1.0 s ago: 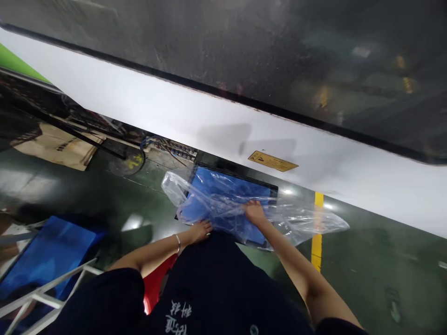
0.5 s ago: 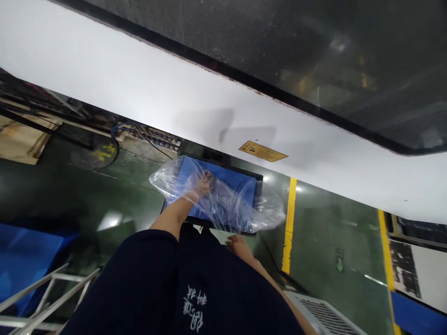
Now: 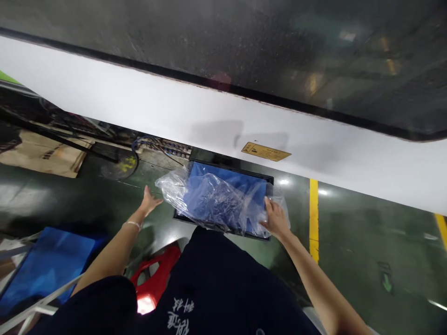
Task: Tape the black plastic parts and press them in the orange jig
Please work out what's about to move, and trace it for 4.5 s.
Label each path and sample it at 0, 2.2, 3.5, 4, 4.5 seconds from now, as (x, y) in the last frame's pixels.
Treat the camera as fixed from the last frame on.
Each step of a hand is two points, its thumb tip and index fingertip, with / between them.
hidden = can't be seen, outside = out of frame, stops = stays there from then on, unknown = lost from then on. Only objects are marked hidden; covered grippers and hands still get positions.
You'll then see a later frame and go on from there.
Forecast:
clear plastic liner bag: (218, 200) (225, 201) stops
left hand: (163, 199)/(155, 186) (226, 181)/(229, 177) (233, 177)/(229, 183) (232, 178)/(232, 180) (231, 180)/(235, 180)
right hand: (263, 218)/(263, 199) (220, 191)/(222, 191) (226, 181)/(225, 183) (227, 182)/(228, 185) (225, 184)/(229, 190)

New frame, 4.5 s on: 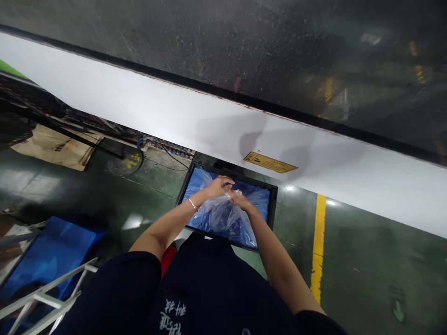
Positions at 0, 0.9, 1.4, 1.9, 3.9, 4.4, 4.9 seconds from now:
left hand: (231, 189)/(235, 188) (223, 197)/(224, 200) (226, 179)/(223, 180) (224, 178)/(223, 180) (223, 191)/(223, 194) (220, 220)/(225, 209) unknown
right hand: (224, 192)/(229, 198) (229, 193)/(227, 196) (224, 200)/(224, 204) (233, 200)/(229, 202) (225, 199)/(224, 201) (242, 279)/(239, 275) outside

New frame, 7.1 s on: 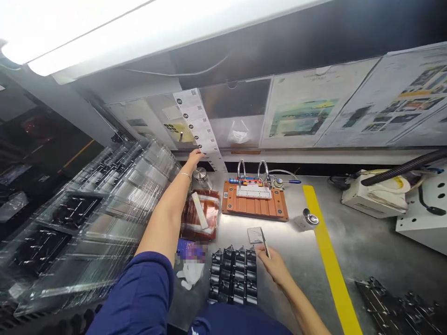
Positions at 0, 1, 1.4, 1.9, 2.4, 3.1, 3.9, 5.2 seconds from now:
long white label strip: (198, 128) (192, 176) (191, 179) (192, 174) (200, 171) (210, 164) (212, 142) (212, 142)
small metal scissors: (265, 245) (222, 226) (225, 237) (190, 295) (185, 303) (192, 301) (171, 298) (179, 291)
single white label: hidden hidden hidden hidden hidden hidden (151, 330) outside
left hand: (205, 157)/(203, 153) (199, 297)/(209, 281) (195, 306)/(203, 293) (191, 296)/(190, 301) (187, 298)/(186, 305) (184, 296)/(185, 301) (144, 323)/(145, 327) outside
right hand: (255, 249)/(255, 252) (205, 237)/(216, 235) (216, 249)/(221, 237) (195, 303)/(203, 300) (193, 312)/(198, 310) (205, 316)/(206, 312) (179, 307)/(177, 312) unknown

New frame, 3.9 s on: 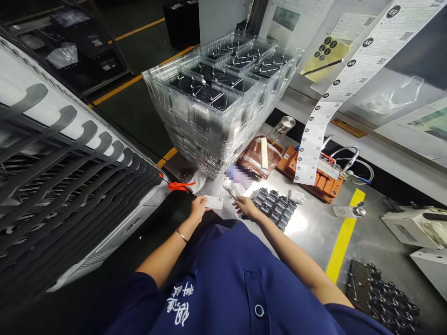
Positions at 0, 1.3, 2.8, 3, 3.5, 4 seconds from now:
small metal scissors: (232, 194) (241, 193) hidden hidden hidden hidden
single white label: (214, 202) (226, 212) outside outside outside outside
left hand: (210, 195)/(209, 198) (223, 206)/(218, 210) outside outside outside outside

